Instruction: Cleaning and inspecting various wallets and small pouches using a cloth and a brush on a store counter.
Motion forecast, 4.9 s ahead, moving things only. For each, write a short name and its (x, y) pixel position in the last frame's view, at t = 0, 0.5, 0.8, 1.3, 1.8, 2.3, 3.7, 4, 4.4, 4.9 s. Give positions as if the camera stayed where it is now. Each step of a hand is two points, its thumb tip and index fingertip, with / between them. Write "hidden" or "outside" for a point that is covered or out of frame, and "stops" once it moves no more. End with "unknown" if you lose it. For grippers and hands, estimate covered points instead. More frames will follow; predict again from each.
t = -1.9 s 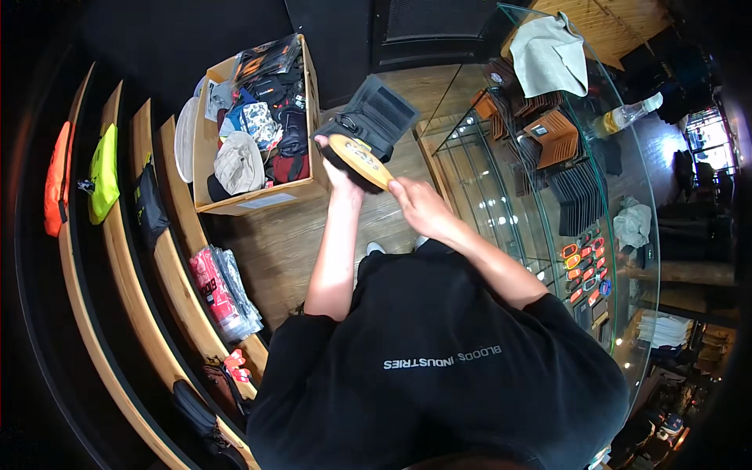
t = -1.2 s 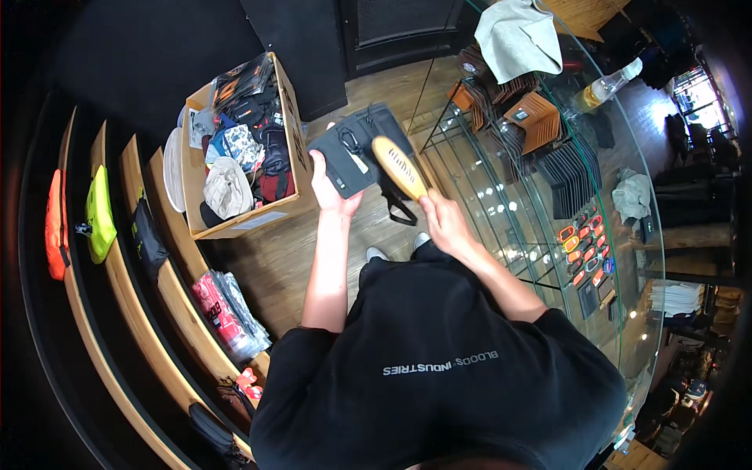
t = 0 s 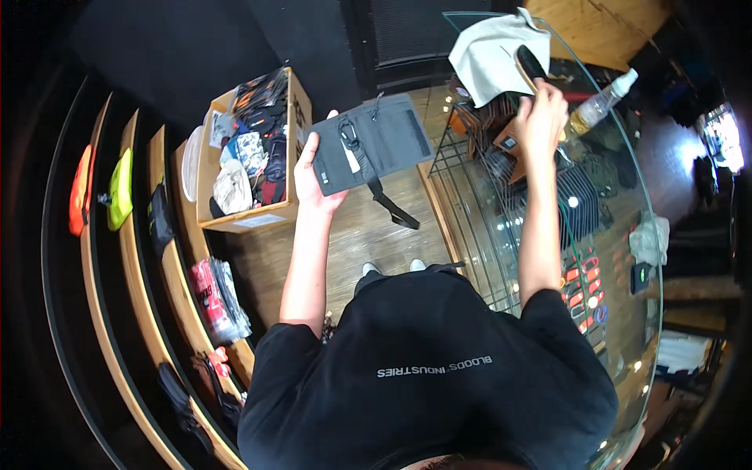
dark gray folding wallet with strap: (369, 143) (344, 167) (355, 187) (329, 207) (202, 191) (190, 223) (312, 220) (317, 205) (321, 200) (327, 207)
left hand: (314, 135)/(338, 116) (318, 175)/(306, 150) (331, 203)/(314, 195) (329, 219)/(319, 192) (202, 198)/(194, 165) (192, 227)/(183, 202) (318, 222)/(302, 187) (318, 211)/(306, 188) (321, 203)/(312, 185) (330, 209)/(317, 187)
right hand: (524, 102)/(531, 93) (384, 177)/(382, 163) (364, 194)/(359, 186) (342, 213)/(338, 214) (344, 229)/(342, 237) (410, 233)/(417, 243) (335, 200)/(342, 179) (369, 218)/(368, 206) (369, 230)/(362, 220) (380, 222)/(375, 220)

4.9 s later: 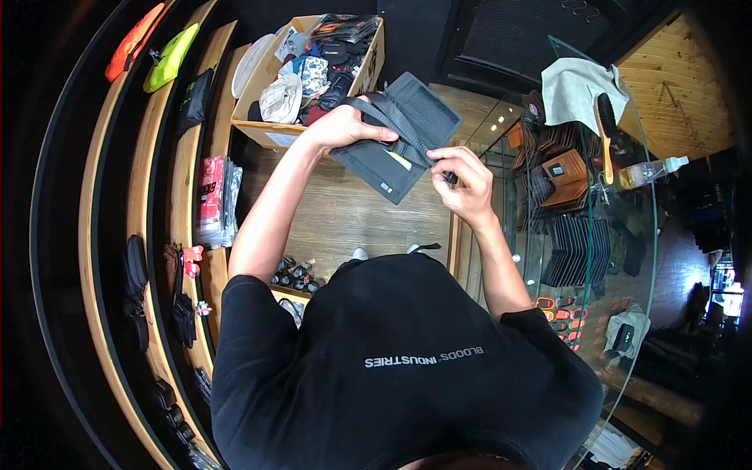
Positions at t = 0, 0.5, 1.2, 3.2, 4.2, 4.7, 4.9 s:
dark gray folding wallet with strap: (396, 137) (401, 146) (412, 168) (420, 195) (414, 195) (418, 175) (418, 172)
left hand: (398, 140)/(390, 118) (405, 150)/(397, 84) (411, 168)/(423, 131) (408, 210)/(421, 199) (408, 226)/(422, 206) (426, 238)/(434, 213) (426, 239)/(429, 218)
right hand: (438, 173)/(437, 168) (445, 184)/(439, 174) (450, 189)/(444, 167) (424, 219)/(422, 205) (417, 220)/(413, 204) (422, 200)/(421, 196) (424, 200)/(421, 197)

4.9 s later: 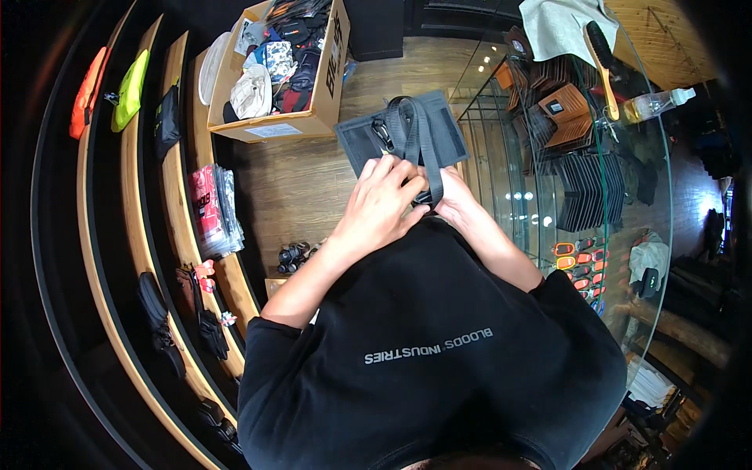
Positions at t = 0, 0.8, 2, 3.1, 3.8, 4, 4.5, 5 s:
dark gray folding wallet with strap: (403, 139) (412, 163) (415, 162) (406, 181) (396, 183) (395, 176) (400, 185) (395, 183)
left hand: (425, 210)/(423, 188) (393, 188)/(409, 174) (392, 185)/(421, 173) (401, 200)/(401, 194) (358, 221)/(387, 191) (348, 207)/(377, 196) (356, 204)/(376, 177) (353, 185)/(363, 167)
right hand: (416, 165)/(413, 162) (413, 189)/(408, 165) (423, 189)/(414, 171) (416, 195)/(404, 180) (406, 200)/(398, 184) (407, 196)/(397, 179) (410, 197)/(400, 160) (428, 208)/(393, 171)

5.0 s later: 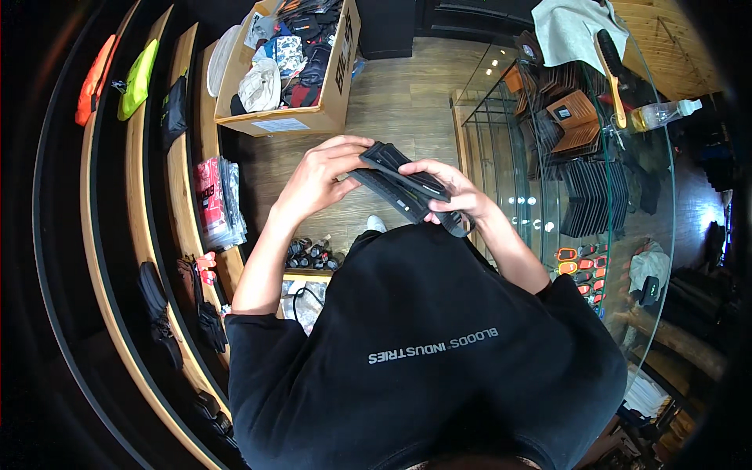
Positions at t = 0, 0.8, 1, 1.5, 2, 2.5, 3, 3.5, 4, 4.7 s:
dark gray folding wallet with strap: (402, 181) (404, 182) (397, 174) (388, 174) (394, 176) (394, 164) (385, 154) (404, 188) (437, 238) (505, 300)
left hand: (360, 182)/(370, 164) (368, 173)/(371, 163) (367, 164)/(340, 130) (376, 160)/(364, 153) (380, 154)/(369, 155) (372, 137)/(364, 138) (363, 131)/(353, 124) (389, 162)/(389, 164) (458, 219)/(446, 218) (515, 290)/(518, 275)
right hand: (434, 207)/(400, 170) (426, 182)/(399, 172) (421, 180)/(397, 168) (396, 193)/(393, 168) (405, 178)/(392, 174) (396, 184)/(391, 180) (399, 188)/(394, 189) (421, 199)/(413, 199) (450, 254)/(447, 256) (517, 325)/(517, 322)

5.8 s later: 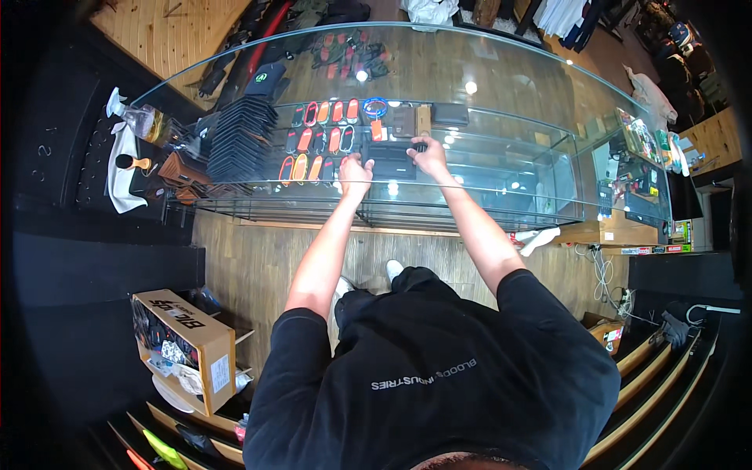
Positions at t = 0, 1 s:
dark gray folding wallet with strap: (389, 161) (403, 156)
left hand: (376, 160)/(362, 154) (336, 190)/(333, 182)
right hand: (412, 150)/(417, 141) (444, 140)/(445, 145)

